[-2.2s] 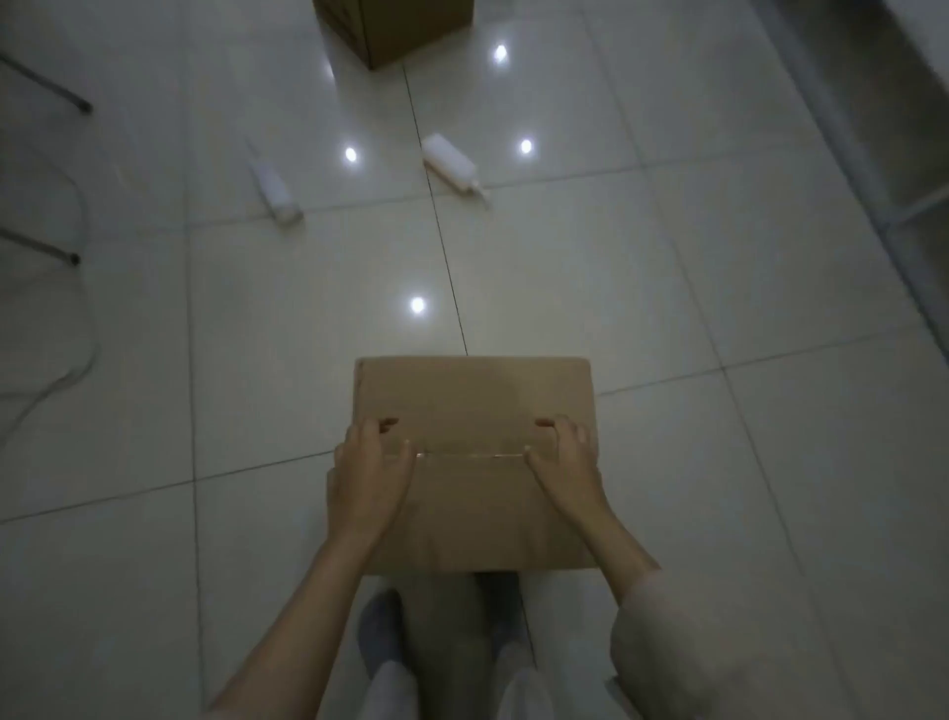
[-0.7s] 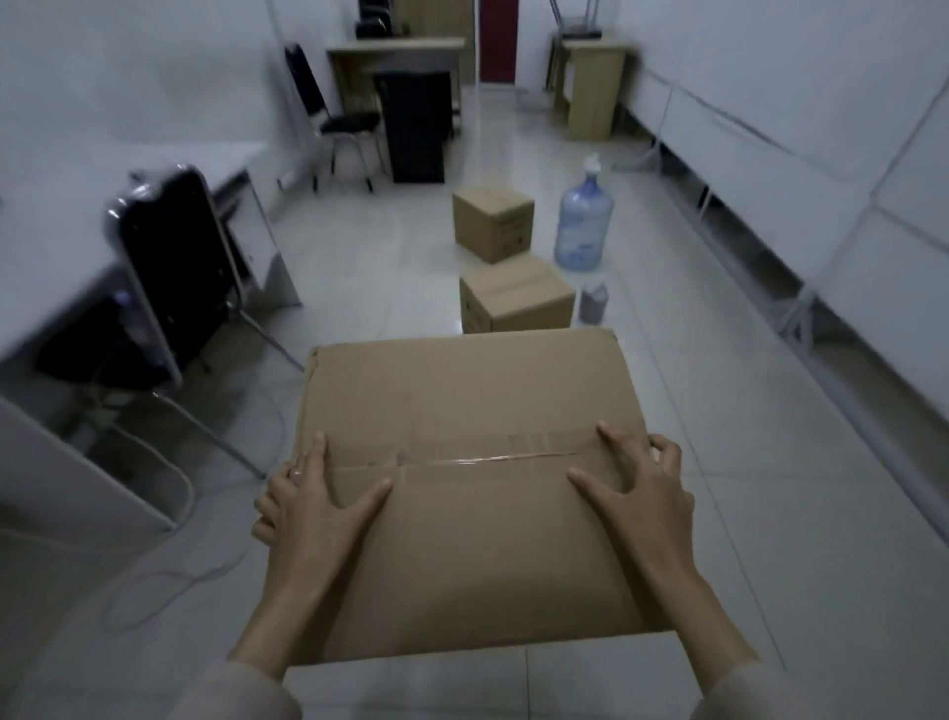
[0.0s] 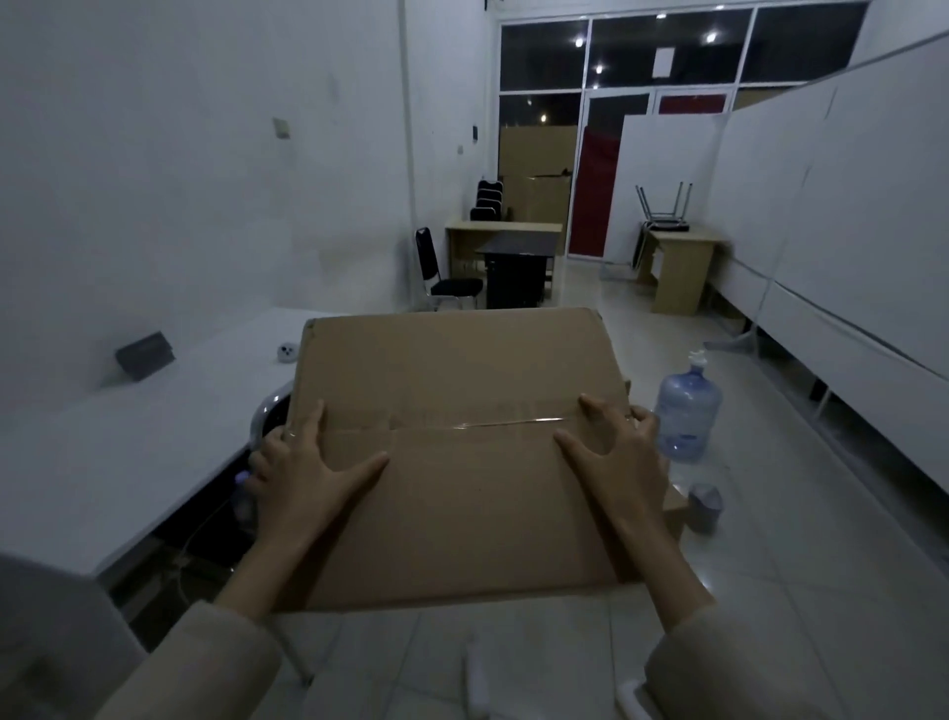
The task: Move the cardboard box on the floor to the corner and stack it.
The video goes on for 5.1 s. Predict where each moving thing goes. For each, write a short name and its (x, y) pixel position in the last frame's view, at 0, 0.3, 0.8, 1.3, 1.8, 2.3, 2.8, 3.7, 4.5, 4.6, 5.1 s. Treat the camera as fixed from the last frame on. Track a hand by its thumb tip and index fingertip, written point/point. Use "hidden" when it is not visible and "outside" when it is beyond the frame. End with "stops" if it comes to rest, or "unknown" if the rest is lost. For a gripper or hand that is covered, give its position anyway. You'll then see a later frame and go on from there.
large taped cardboard box: (460, 453) (452, 371) (492, 308) (482, 279) (465, 251) (448, 254) (389, 281) (351, 380) (354, 345) stops
left hand: (387, 451)/(312, 399) (400, 370)/(346, 332) (460, 307)/(422, 289) (459, 275)/(430, 264) (447, 253)/(425, 243) (429, 258)/(410, 253) (374, 290)/(358, 288) (342, 383)/(328, 394) (345, 341)/(339, 347) (346, 321)/(340, 329) (365, 255)/(363, 253)
right hand: (559, 430)/(585, 395) (532, 352)/(550, 330) (540, 294)/(551, 284) (518, 265)/(524, 258) (494, 244)/(499, 238) (465, 245)/(467, 242) (402, 272)/(400, 269) (366, 369)/(358, 367) (357, 336)/(351, 336) (357, 319)/(351, 319) (378, 254)/(373, 253)

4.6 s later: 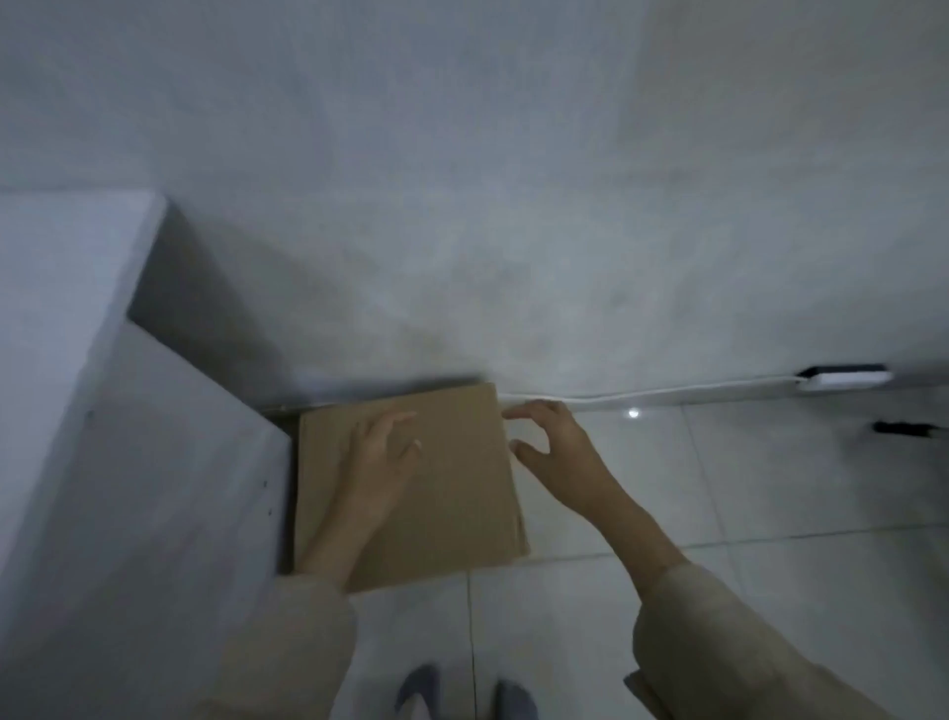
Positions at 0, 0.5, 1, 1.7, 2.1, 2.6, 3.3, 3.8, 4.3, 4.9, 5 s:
left hand: (422, 442)/(416, 424) outside unknown
right hand: (515, 450)/(505, 418) outside unknown

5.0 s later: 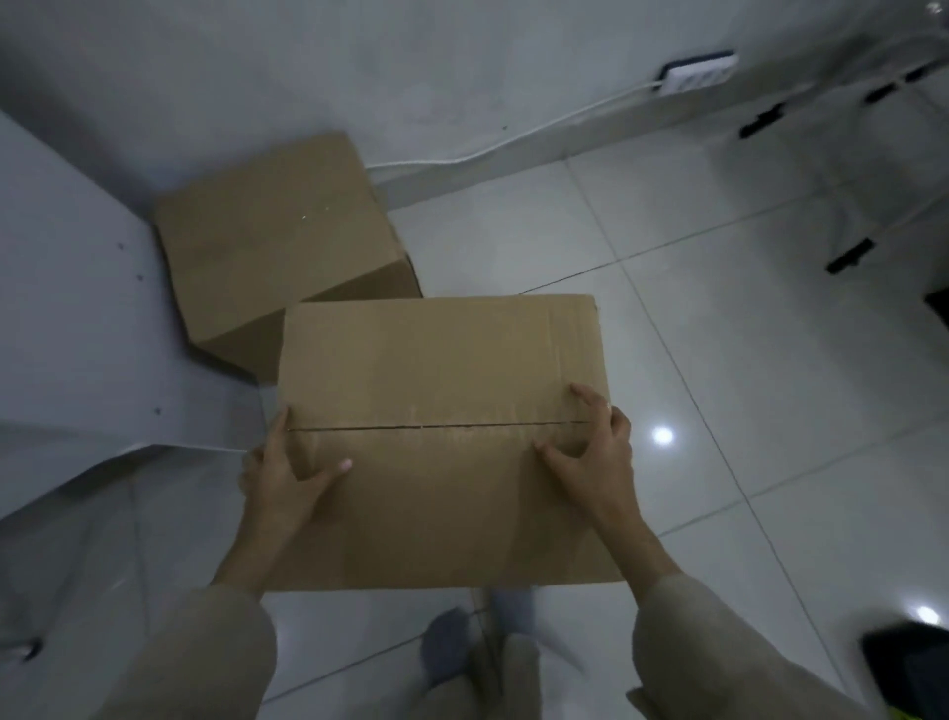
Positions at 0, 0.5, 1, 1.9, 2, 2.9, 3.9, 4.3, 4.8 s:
taped cardboard box: (442, 438) (375, 401) (471, 379) stops
left hand: (362, 455)/(287, 405) (319, 446)/(263, 409) (349, 398)/(332, 364) unknown
right hand: (538, 441)/(578, 387) (468, 408)/(459, 355) (439, 352)/(432, 309) unknown

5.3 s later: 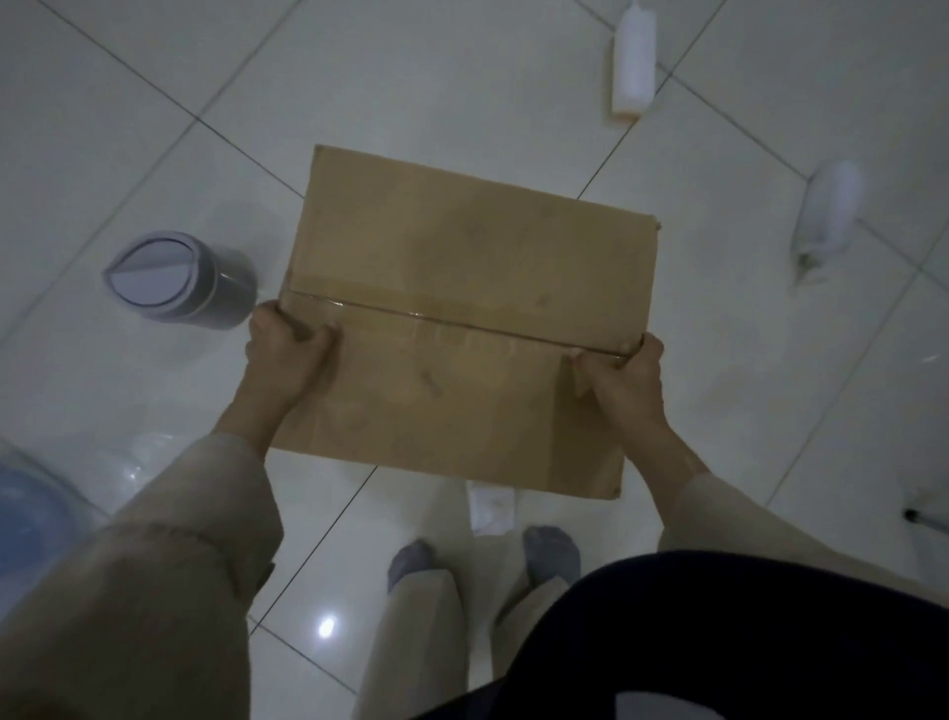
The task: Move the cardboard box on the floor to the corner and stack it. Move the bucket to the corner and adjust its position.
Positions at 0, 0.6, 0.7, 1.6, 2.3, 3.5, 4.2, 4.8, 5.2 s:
taped cardboard box with printed side: (464, 324) (287, 325) (177, 390) hidden hidden hidden hidden hidden hidden
left hand: (339, 319)/(284, 311) (5, 459)/outside outside unknown
right hand: (578, 349)/(632, 334) (455, 294)/(510, 224) (372, 310)/(421, 212) unknown

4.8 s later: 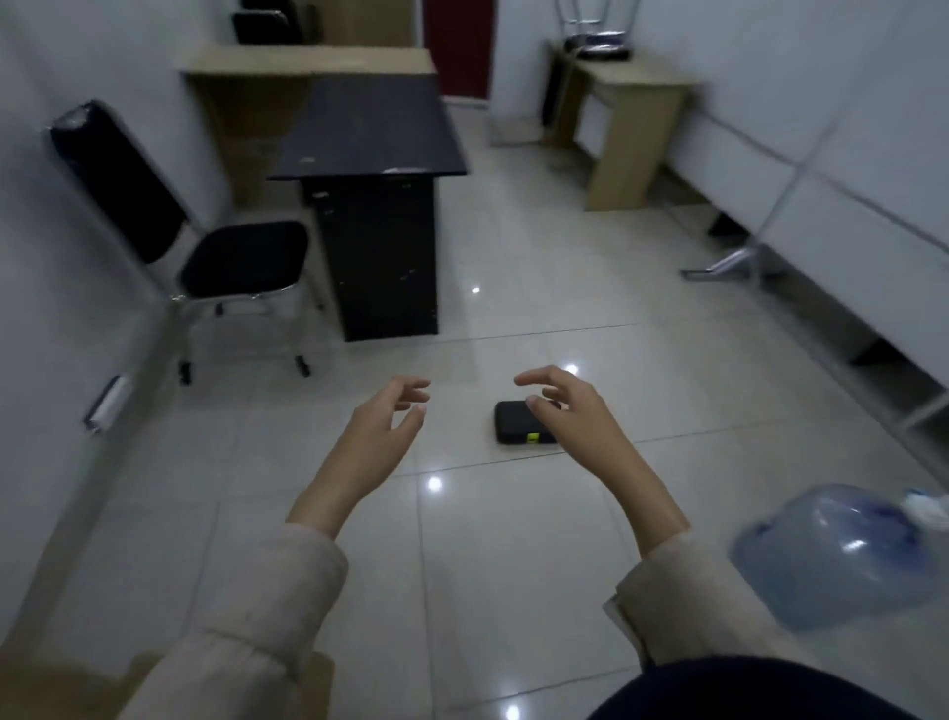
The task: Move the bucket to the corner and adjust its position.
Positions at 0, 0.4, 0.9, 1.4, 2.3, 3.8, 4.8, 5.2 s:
blue water jug with white tap: (838, 554) (838, 554) (838, 554) (838, 554) (838, 554) (735, 511) (380, 481) (292, 518)
left hand: (435, 399)/(444, 379) (688, 336)/(706, 331) (802, 308)/(818, 313) (938, 378)/outside (936, 479)/(926, 470) (756, 449)/(748, 443) (376, 411)/(342, 403) (249, 428)/(218, 438)
right hand: (543, 396)/(526, 380) (823, 383)/(813, 365) (932, 390)/(922, 372) outside outside (738, 476)/(727, 450) (368, 444)/(341, 428) (250, 465)/(224, 457)

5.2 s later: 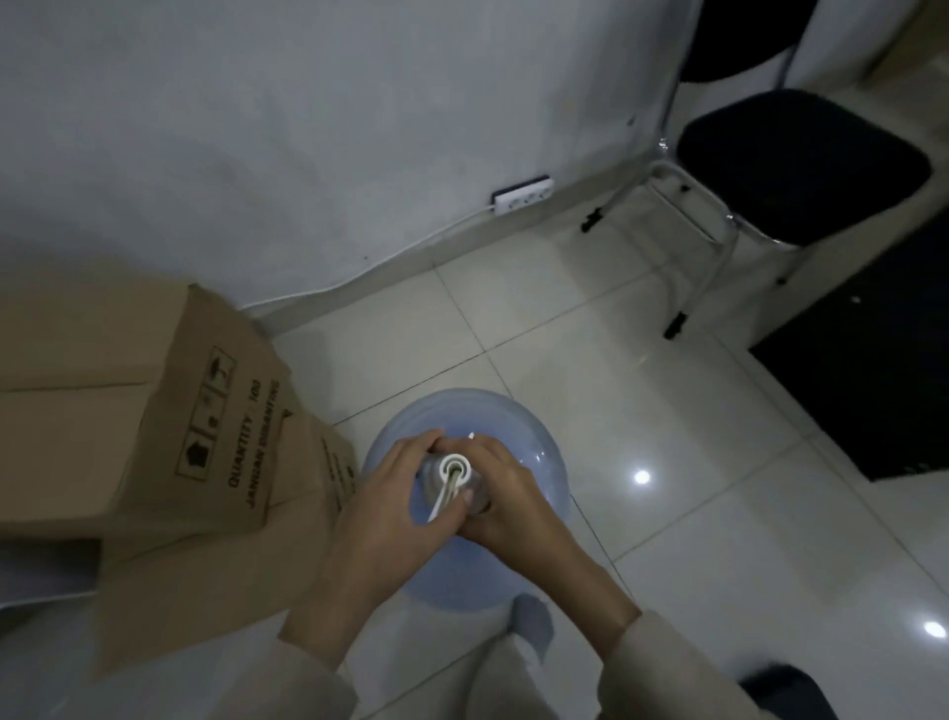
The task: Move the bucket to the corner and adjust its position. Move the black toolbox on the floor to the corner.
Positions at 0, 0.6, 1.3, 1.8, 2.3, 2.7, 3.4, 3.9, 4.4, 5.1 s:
blue water jug with white tap: (466, 494) (414, 397) (354, 350) (346, 344) (346, 335) stops
left hand: (465, 486)/(445, 426) (329, 300)/(318, 274) (275, 227)/(265, 227) (264, 225)/(254, 226) (278, 204)/(280, 198) (366, 219)/(380, 189) outside unknown
right hand: (428, 499)/(429, 446) (318, 323)/(316, 296) (271, 255)/(266, 246) (279, 237)/(275, 220) (301, 217)/(284, 201) (433, 170)/(415, 135) outside unknown

